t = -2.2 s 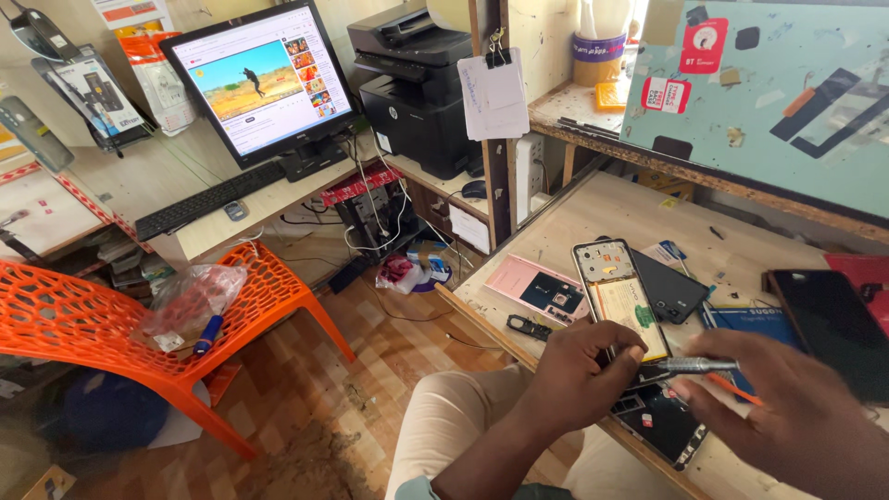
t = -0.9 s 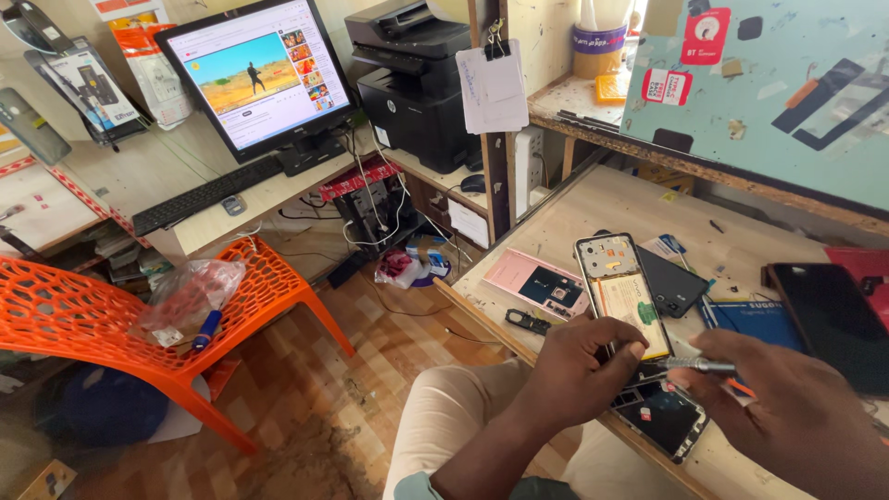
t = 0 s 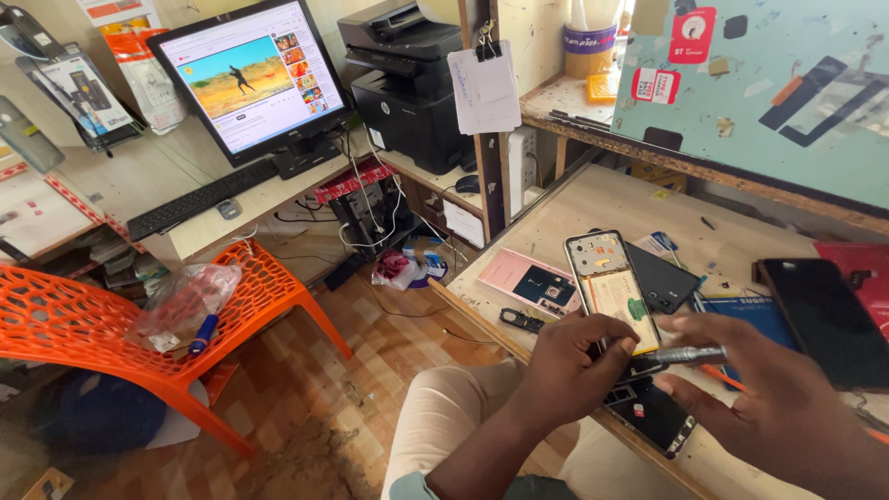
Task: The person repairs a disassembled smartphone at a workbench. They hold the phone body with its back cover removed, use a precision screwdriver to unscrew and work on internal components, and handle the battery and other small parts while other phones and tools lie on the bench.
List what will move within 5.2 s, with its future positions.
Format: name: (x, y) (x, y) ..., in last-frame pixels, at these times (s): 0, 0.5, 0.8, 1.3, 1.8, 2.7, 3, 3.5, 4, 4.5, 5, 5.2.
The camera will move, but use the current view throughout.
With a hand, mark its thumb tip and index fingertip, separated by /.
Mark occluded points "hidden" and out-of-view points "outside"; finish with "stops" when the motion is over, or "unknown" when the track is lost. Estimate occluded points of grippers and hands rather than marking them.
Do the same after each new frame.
silver precision screwdriver: (681, 357) (716, 328) (713, 332) (716, 332) (717, 332) (716, 333) (718, 333) (716, 333) (755, 323) (688, 362) (672, 368) (666, 372)
left hand: (630, 344)/(630, 336) (635, 354)/(635, 340) (632, 351)/(631, 341) (633, 352)/(635, 342) (635, 353)/(634, 342) (637, 359)/(634, 343) (635, 353)/(634, 343) (636, 354)/(637, 342) (613, 329)/(617, 303) (604, 332)/(625, 308) (610, 333)/(629, 309) (611, 335)/(632, 310)
right hand: (671, 382)/(688, 334) (706, 344)/(726, 306) (706, 351)/(724, 307) (706, 348)/(723, 310) (705, 346)/(724, 310) (704, 350)/(721, 311) (709, 349)/(726, 308) (711, 351)/(727, 311) (733, 330)/(764, 284) (682, 379)/(699, 337) (667, 389)/(677, 350) (661, 394)/(681, 353)

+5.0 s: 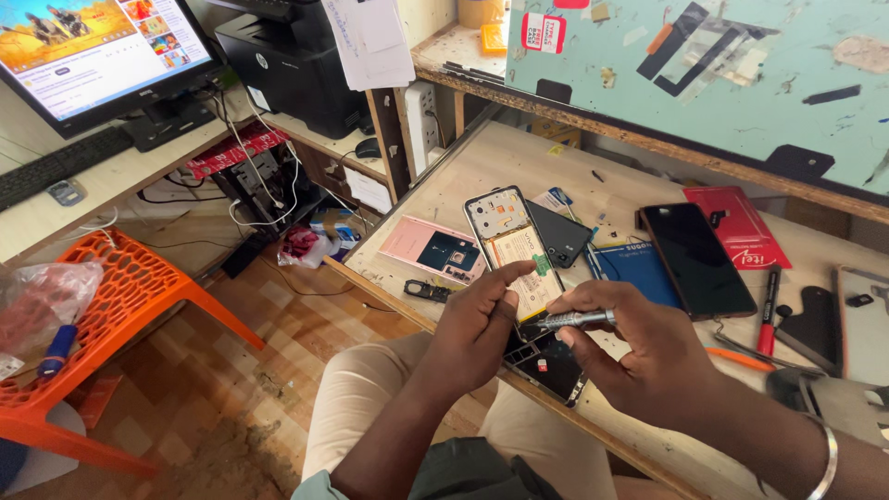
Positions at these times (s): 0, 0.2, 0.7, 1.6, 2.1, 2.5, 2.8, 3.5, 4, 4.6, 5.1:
opened smartphone body with exposed battery: (517, 261) (520, 261) (522, 261) (516, 258) (516, 257) (518, 256) (498, 245) (467, 236) (471, 239) (515, 266) (532, 275)
silver precision screwdriver: (571, 319) (567, 323) (572, 322) (564, 322) (570, 321) (566, 322) (624, 271) (619, 329) (579, 360) (616, 329) (605, 328)
left hand: (514, 293)/(531, 266) (515, 295)/(533, 267) (517, 297)/(533, 261) (513, 296)/(524, 259) (514, 295)/(526, 256) (514, 294)/(525, 252) (495, 278)/(496, 236) (481, 275)/(481, 246) (487, 279)/(488, 254) (534, 331)/(525, 306) (535, 336)/(536, 321)
right hand: (568, 340)/(574, 302) (564, 345)/(579, 303) (571, 349)/(571, 306) (568, 353)/(566, 308) (566, 353)/(570, 304) (568, 347)/(566, 306) (614, 291)/(624, 247) (618, 348)/(625, 308) (582, 377)/(572, 348) (619, 345)/(627, 324) (610, 342)/(614, 325)

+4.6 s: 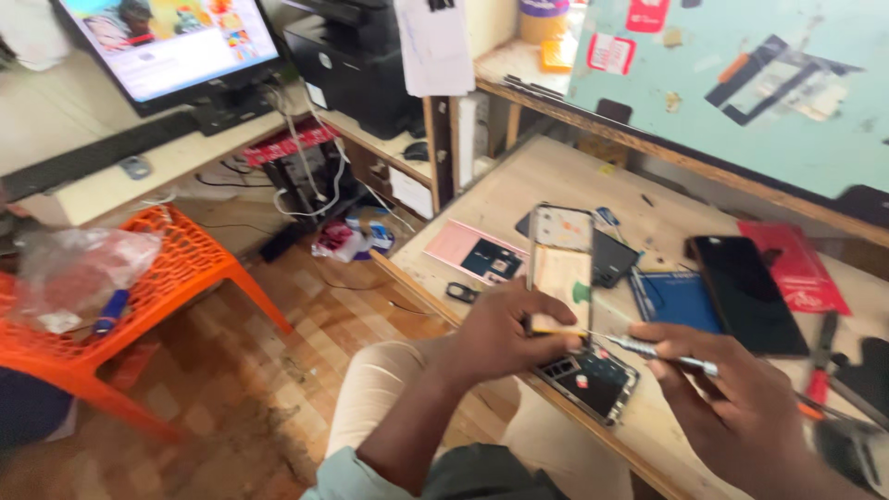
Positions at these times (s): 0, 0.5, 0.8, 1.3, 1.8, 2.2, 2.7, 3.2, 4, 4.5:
opened smartphone body with exposed battery: (561, 279) (577, 290) (578, 290) (578, 289) (578, 290) (578, 291) (578, 290) (578, 290) (557, 278) (515, 271)
silver precision screwdriver: (658, 354) (646, 352) (651, 345) (653, 343) (653, 343) (655, 343) (652, 344) (649, 346) (709, 316) (638, 225)
left hand: (574, 346)/(567, 321) (574, 351)/(577, 336) (576, 347)/(578, 333) (576, 345)/(578, 331) (575, 344)/(578, 332) (575, 347)/(578, 332) (575, 347)/(578, 332) (578, 352)/(578, 333) (554, 307)/(515, 218) (487, 255)/(503, 233)
right hand: (661, 370)/(671, 350) (650, 367)/(655, 350) (654, 358)/(662, 341) (657, 352)/(664, 337) (658, 356)/(664, 338) (655, 354)/(664, 339) (657, 356)/(664, 341) (648, 357)/(659, 342) (708, 323)/(723, 300) (638, 237)/(650, 217)

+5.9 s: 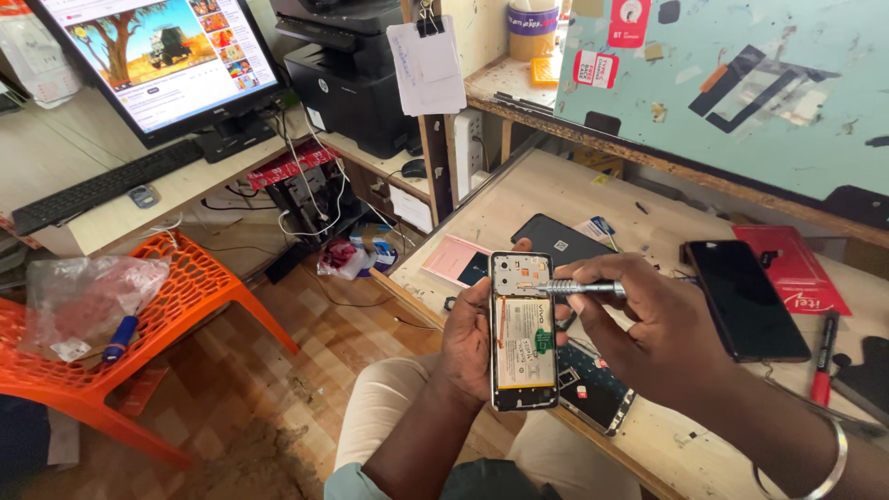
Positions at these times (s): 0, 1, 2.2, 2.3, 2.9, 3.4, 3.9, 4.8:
opened smartphone body with exposed battery: (524, 331) (531, 346) (532, 348) (532, 347) (536, 348) (528, 341) (525, 342) (502, 289)
silver precision screwdriver: (575, 287) (590, 286) (593, 291) (589, 291) (590, 290) (584, 290) (587, 290) (589, 320)
left hand: (484, 273)/(530, 243) (505, 273)/(554, 271) (508, 277)/(555, 280) (509, 276)/(556, 280) (513, 281)/(564, 297) (506, 273)/(552, 273) (503, 270)/(561, 275) (483, 263)/(509, 252)
right hand: (578, 301)/(582, 275) (585, 308)/(595, 258) (581, 311)/(594, 271) (577, 311)/(588, 263) (582, 314)/(592, 265) (577, 316)/(589, 266) (586, 306)/(596, 268) (586, 335)/(572, 295)

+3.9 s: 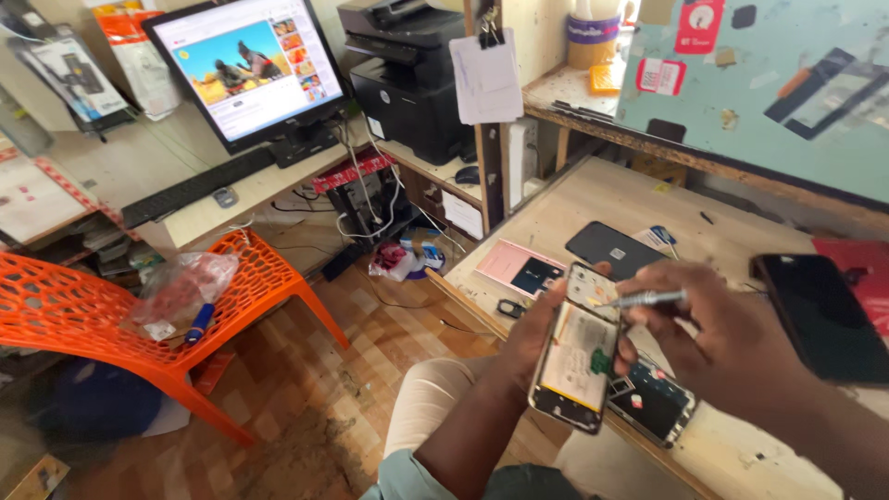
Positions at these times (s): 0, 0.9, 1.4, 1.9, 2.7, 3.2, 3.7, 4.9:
opened smartphone body with exposed battery: (576, 349) (554, 295) (575, 316) (596, 340) stops
silver precision screwdriver: (645, 300) (646, 330) (684, 286) (674, 285) (670, 286) (669, 286) (668, 287) (658, 296)
left hand: (556, 276)/(617, 283) (536, 269)/(563, 259) (563, 290)/(550, 239) (612, 328)/(614, 318) (606, 317)/(616, 318) stops
right hand: (643, 316)/(655, 277) (642, 346)/(628, 305) (681, 297)/(680, 259) (671, 296)/(677, 262) (666, 300)/(676, 265) (664, 298)/(675, 263) (662, 302)/(673, 266) (653, 313)/(660, 274)

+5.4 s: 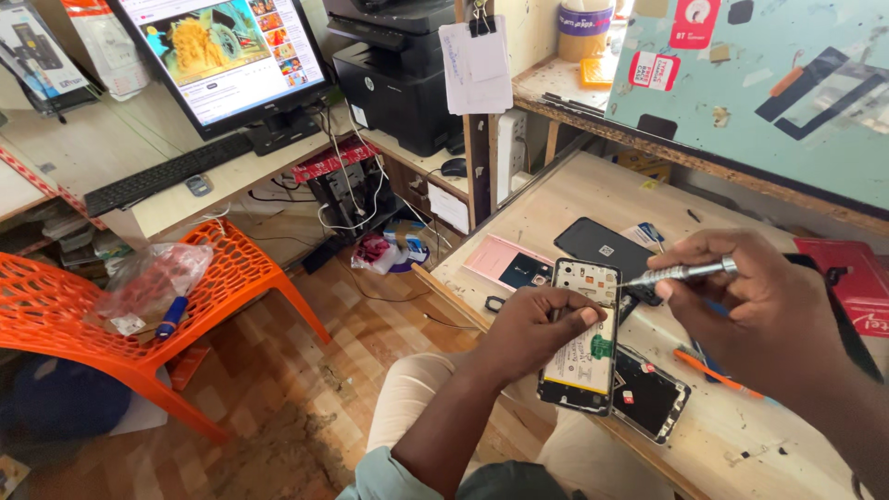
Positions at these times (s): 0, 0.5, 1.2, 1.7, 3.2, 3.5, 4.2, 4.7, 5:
opened smartphone body with exposed battery: (579, 336) (581, 357) (585, 360) (586, 362) (587, 362) (586, 362) (578, 340) stops
silver precision screwdriver: (676, 274) (667, 280) (656, 289) (662, 291) (652, 294) (649, 297) (658, 291) (653, 292) (672, 276)
left hand: (593, 318)/(601, 320) (602, 341)/(604, 342) (606, 344)/(608, 345) (608, 357)/(605, 356) (607, 367)/(606, 358) (607, 370)/(605, 359) (599, 328)/(600, 321) (595, 325)/(600, 321) (592, 327)/(593, 289)
right hand: (662, 289)/(678, 248) (654, 293)/(662, 251) (638, 308)/(656, 252) (643, 315)/(667, 258) (634, 308)/(642, 257) (634, 308)/(635, 262) (645, 306)/(664, 265) (643, 307)/(658, 264) (659, 293)/(681, 251)

